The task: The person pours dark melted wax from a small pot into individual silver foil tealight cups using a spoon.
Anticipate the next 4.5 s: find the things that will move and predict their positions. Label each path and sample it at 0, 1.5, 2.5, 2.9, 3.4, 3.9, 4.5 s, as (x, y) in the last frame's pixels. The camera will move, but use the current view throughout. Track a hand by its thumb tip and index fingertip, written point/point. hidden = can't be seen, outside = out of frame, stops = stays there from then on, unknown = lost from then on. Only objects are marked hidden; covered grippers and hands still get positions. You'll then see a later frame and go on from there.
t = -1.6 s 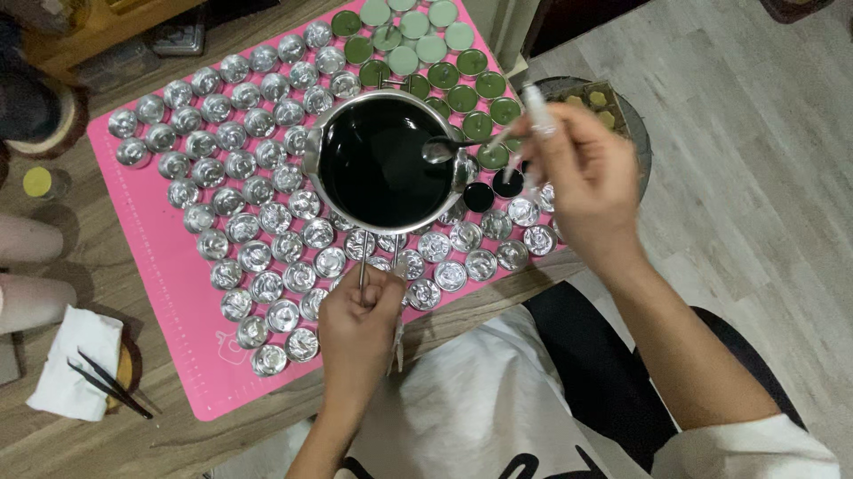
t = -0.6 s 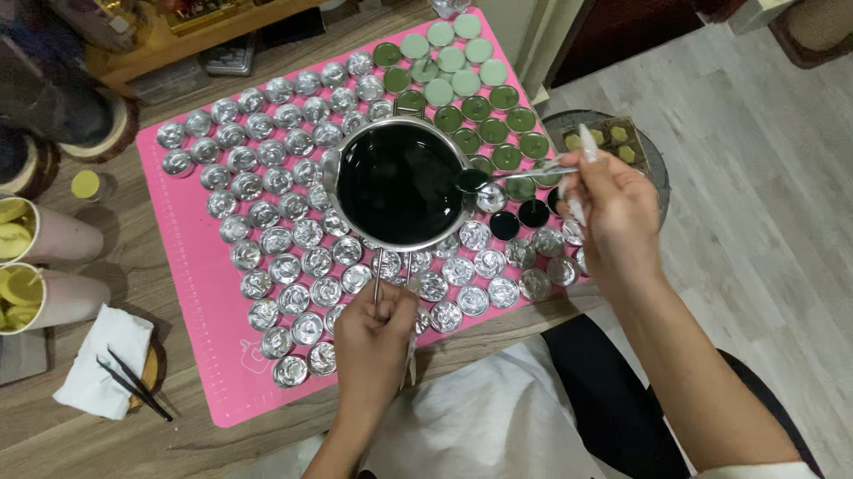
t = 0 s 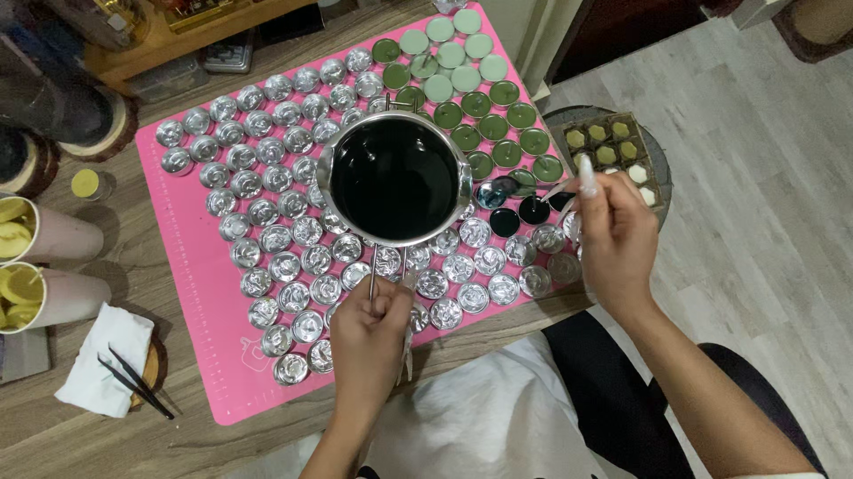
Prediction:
small metal spoon: (540, 188) (532, 170) (538, 198) (538, 196) (495, 170) (474, 185) (538, 181)
right hand: (588, 183)/(571, 191) (609, 147)/(582, 160) (550, 199)/(544, 190) (550, 197)/(548, 189) (555, 161)/(531, 166) (539, 157)/(514, 171) (604, 158)/(580, 170)

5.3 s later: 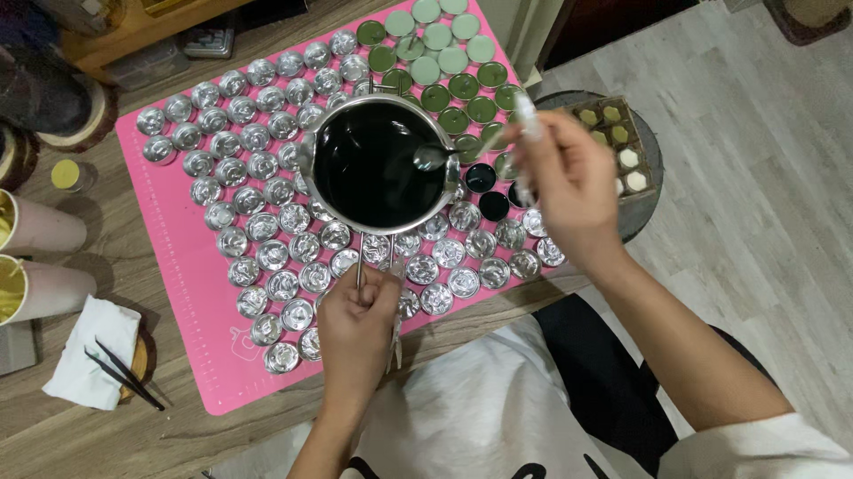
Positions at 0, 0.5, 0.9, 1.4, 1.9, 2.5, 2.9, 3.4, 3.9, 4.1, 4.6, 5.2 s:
small metal spoon: (469, 149) (463, 170) (525, 155) (535, 164) (472, 162) (497, 159) (537, 168) (538, 163) (463, 165) (459, 174) (507, 152) (535, 166)
right hand: (532, 131)/(506, 140) (527, 136)/(507, 151) (597, 132)/(574, 142) (580, 155)/(564, 163) (525, 140)/(503, 150) (572, 132)/(548, 144) (601, 149)/(578, 160) (578, 158)/(564, 159) (516, 140)/(495, 148) (510, 144)/(490, 158) (586, 128)/(559, 139) (599, 148)/(576, 160)

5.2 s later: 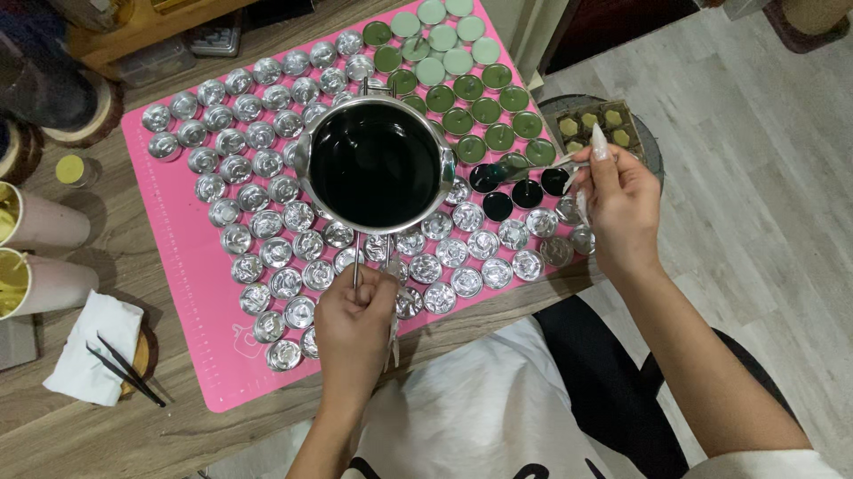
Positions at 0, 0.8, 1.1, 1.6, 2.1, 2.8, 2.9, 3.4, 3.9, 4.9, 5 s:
small metal spoon: (537, 166) (509, 171) (499, 139) (447, 168) (495, 158) (509, 158) (509, 146) (448, 167) (488, 156) (507, 146) (498, 151)
right hand: (601, 149)/(578, 161) (552, 164)/(537, 171) (563, 134)/(534, 138) (502, 134)/(482, 151) (570, 129)/(545, 143) (562, 146)/(540, 153) (579, 131)/(551, 140) (494, 137)/(474, 150) (562, 128)/(537, 142) (569, 127)/(543, 137) (555, 136)/(531, 144)

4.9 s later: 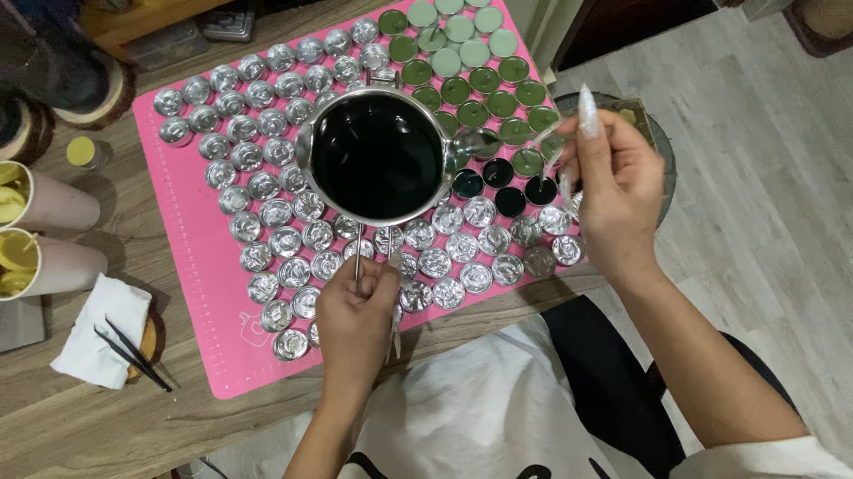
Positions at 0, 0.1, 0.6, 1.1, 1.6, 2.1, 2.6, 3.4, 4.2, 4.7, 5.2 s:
small metal spoon: (522, 141) (513, 146) (503, 144) (463, 160) (493, 154) (523, 171) (515, 134) (493, 147) (511, 176) (464, 150) (472, 153)
right hand: (587, 123)/(559, 132) (573, 132)/(546, 139) (555, 132)/(532, 140) (504, 131)/(485, 148) (570, 127)/(545, 139) (568, 155)/(546, 166) (594, 111)/(561, 122) (570, 118)/(545, 132) (549, 171)/(541, 168) (516, 125)/(495, 136) (539, 120)/(516, 134)

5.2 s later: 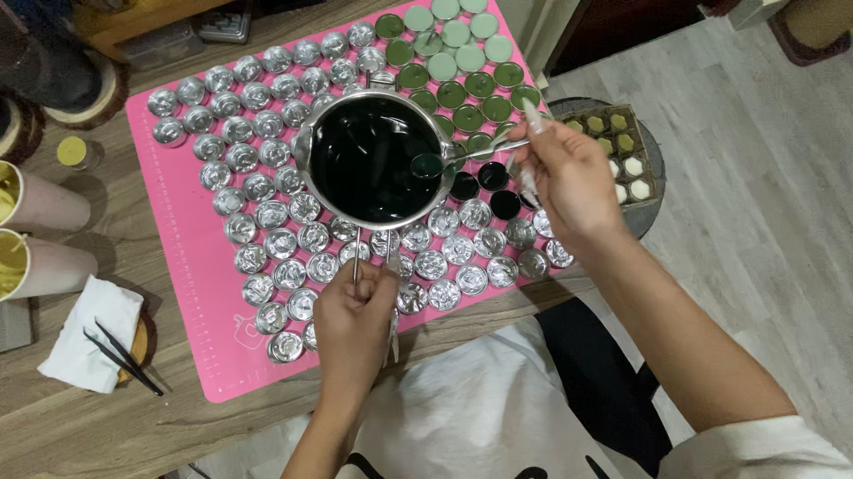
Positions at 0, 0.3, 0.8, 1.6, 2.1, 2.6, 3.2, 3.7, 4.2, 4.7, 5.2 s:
stainless steel melting pot: (375, 160) (362, 157) (360, 156) (360, 155) (381, 158) (403, 165) (389, 163) (382, 162) (390, 161) (434, 156) (434, 160)
small metal spoon: (471, 154) (505, 154) (511, 173) (505, 176) (476, 150) (482, 173) (553, 178) (558, 196) (563, 176) (503, 166) (522, 166)
left hand: (392, 273)/(389, 295) (382, 268)/(377, 293) (382, 264)/(377, 291) (381, 269)/(377, 290) (397, 275)/(391, 301) (409, 284)/(402, 308) (396, 284)/(393, 299) (394, 280)/(389, 300) (400, 281)/(392, 298) (433, 283)/(428, 299) (431, 280)/(424, 302)
right hand: (537, 123)/(514, 137) (575, 125)/(552, 138) (565, 152)/(541, 166) (530, 173)/(524, 170) (534, 123)/(512, 135) (548, 138)/(526, 154) (632, 160)/(606, 172) (620, 185)/(594, 194) (637, 167)/(612, 178) (556, 139)/(535, 151) (599, 139)/(573, 151)

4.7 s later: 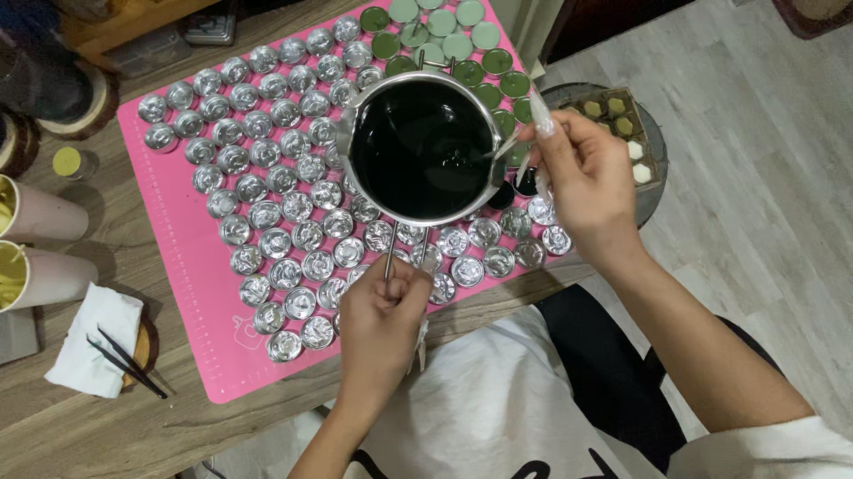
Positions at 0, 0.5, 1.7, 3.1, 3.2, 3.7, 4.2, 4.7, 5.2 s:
stainless steel melting pot: (420, 148) (421, 152) (401, 153) (440, 153) (446, 153) (466, 153) (454, 155) (432, 154) (432, 153)
small metal spoon: (490, 154) (511, 154) (586, 172) (520, 152) (530, 150) (564, 148) (616, 139) (620, 159) (626, 159)
left hand: (425, 277)/(421, 293) (424, 274)/(417, 296) (409, 273)/(404, 295) (438, 282)/(429, 303) (441, 281)/(430, 302) (459, 276)/(442, 305) (446, 282)/(431, 302) (429, 281)/(422, 297) (429, 281)/(420, 299)
right hand: (543, 125)/(522, 138) (587, 123)/(561, 136) (654, 157)/(626, 167) (595, 116)/(570, 132) (606, 117)/(581, 131) (655, 112)/(624, 132) (707, 118)/(679, 133) (693, 142)/(664, 154) (707, 148)/(679, 156)

